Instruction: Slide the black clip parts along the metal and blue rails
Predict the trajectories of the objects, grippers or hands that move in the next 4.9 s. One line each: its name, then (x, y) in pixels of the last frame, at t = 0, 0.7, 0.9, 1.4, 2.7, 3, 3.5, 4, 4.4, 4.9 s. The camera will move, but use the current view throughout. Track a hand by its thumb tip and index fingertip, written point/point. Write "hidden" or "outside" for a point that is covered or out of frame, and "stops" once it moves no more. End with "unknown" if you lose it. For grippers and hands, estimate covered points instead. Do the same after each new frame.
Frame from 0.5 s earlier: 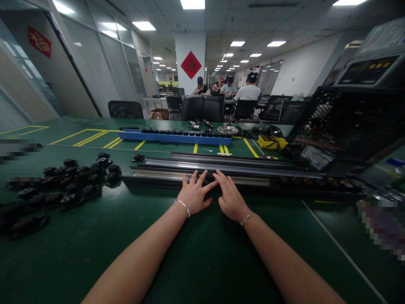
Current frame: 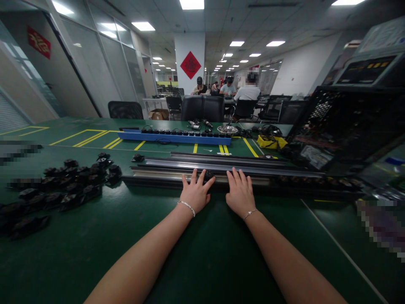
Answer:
black plastic clip: (208, 175) (197, 174) (196, 174) (192, 173) (171, 172) (165, 172) (158, 171) (148, 170) (141, 170) (132, 169)
left hand: (210, 195)/(215, 178) (197, 192)/(202, 176) (195, 192)/(201, 176) (191, 189)/(198, 176) (168, 188)/(175, 175) (162, 187)/(169, 174) (154, 187)/(161, 174) (145, 187)/(151, 173) (139, 187)/(145, 173) (130, 187)/(137, 172)

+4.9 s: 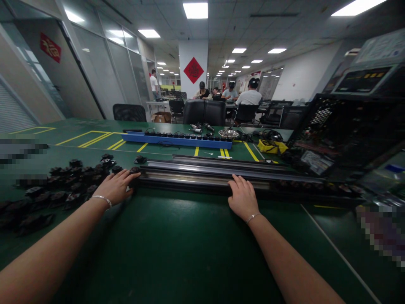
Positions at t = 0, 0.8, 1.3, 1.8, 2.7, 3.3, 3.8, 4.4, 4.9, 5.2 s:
black plastic clip: (135, 171) (112, 174) hidden hidden hidden hidden hidden hidden hidden hidden
black plastic clip: hidden hidden (274, 185) (273, 184) (272, 183) (263, 182) (253, 182) (246, 182) (240, 182) (234, 181)
left hand: (132, 187)/(139, 173) (116, 185)/(117, 176) (115, 182)/(113, 180) (190, 182)/(186, 172) (190, 181)/(186, 172) unknown
right hand: (234, 195)/(228, 184) (234, 195)/(228, 183) (232, 195)/(228, 183) (268, 183)/(278, 174) (268, 186)/(273, 177) (263, 188)/(262, 178) (259, 189)/(256, 179) (255, 190)/(250, 180) (251, 192)/(243, 181) (246, 193)/(238, 181)

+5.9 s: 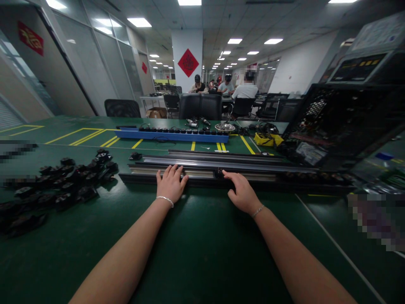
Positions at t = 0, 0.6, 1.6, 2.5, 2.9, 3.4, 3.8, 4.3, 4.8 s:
black plastic clip: (219, 172) (214, 174) (208, 171) (192, 170) (183, 169) (177, 169) (162, 169) (151, 168) (144, 168)
left hand: (187, 176)/(183, 166) (208, 195)/(211, 180) (211, 192)/(214, 174) (196, 189)/(198, 172) (186, 188)/(189, 172) (180, 186)/(183, 172) (165, 185)/(167, 170) (155, 184)/(156, 169) (147, 184)/(149, 169)
right hand: (233, 190)/(223, 179) (228, 195)/(216, 180) (231, 189)/(227, 170) stops

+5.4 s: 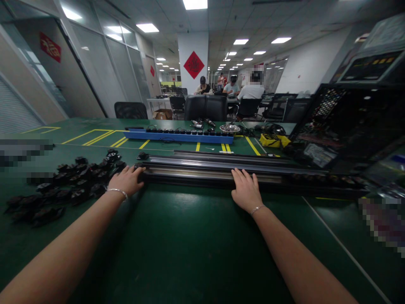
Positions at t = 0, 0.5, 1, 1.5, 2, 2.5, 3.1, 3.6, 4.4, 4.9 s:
black plastic clip: (140, 167) (134, 166) (125, 166) (111, 170) hidden hidden hidden hidden hidden hidden
black plastic clip: hidden hidden (286, 179) (286, 179) (286, 179) (284, 178) (281, 177) (276, 176) (265, 176) (254, 176)
left hand: (143, 182)/(145, 168) (137, 181)/(138, 167) (134, 176)/(131, 167) (117, 178)/(115, 171) (124, 172)/(123, 172) (188, 180)/(188, 170) (186, 181)/(184, 175) stops

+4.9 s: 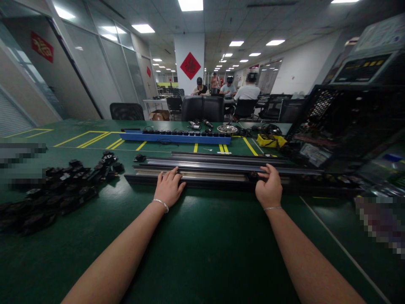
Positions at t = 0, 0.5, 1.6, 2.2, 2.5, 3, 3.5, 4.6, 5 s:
black plastic clip: (252, 177) (245, 176) (231, 175) (225, 174) (221, 174) (214, 173) hidden (185, 171) (178, 170)
right hand: (261, 182)/(265, 164) (256, 183)/(256, 164) (244, 187)/(235, 168) (240, 186)/(236, 169) stops

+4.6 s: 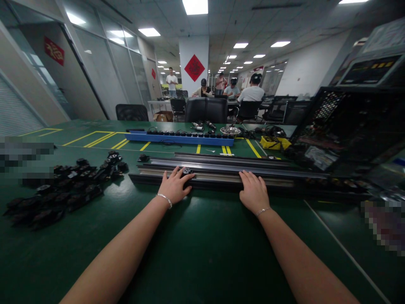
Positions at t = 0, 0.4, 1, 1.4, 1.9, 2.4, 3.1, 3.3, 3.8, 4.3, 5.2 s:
black plastic clip: (187, 171) (181, 170) (169, 170) (162, 169) (151, 169) (145, 168) (135, 168) (132, 167) (117, 172) hidden hidden
left hand: (190, 187)/(194, 174) (185, 186)/(188, 174) (172, 184)/(175, 173) (164, 183)/(168, 172) (153, 182)/(156, 172) (147, 181)/(151, 171) (137, 181)/(139, 170) (134, 179)/(136, 168) (125, 179)/(123, 175) (132, 170)/(129, 162) (191, 185)/(188, 171)
right hand: (245, 189)/(240, 173) (245, 189)/(240, 173) (246, 189)/(240, 174) (246, 189)/(240, 173) (246, 189)/(240, 173) (246, 189)/(241, 174) (246, 189)/(241, 173) (247, 189)/(241, 173) (247, 189)/(241, 173) (285, 179)/(297, 170) (289, 183)/(305, 179)

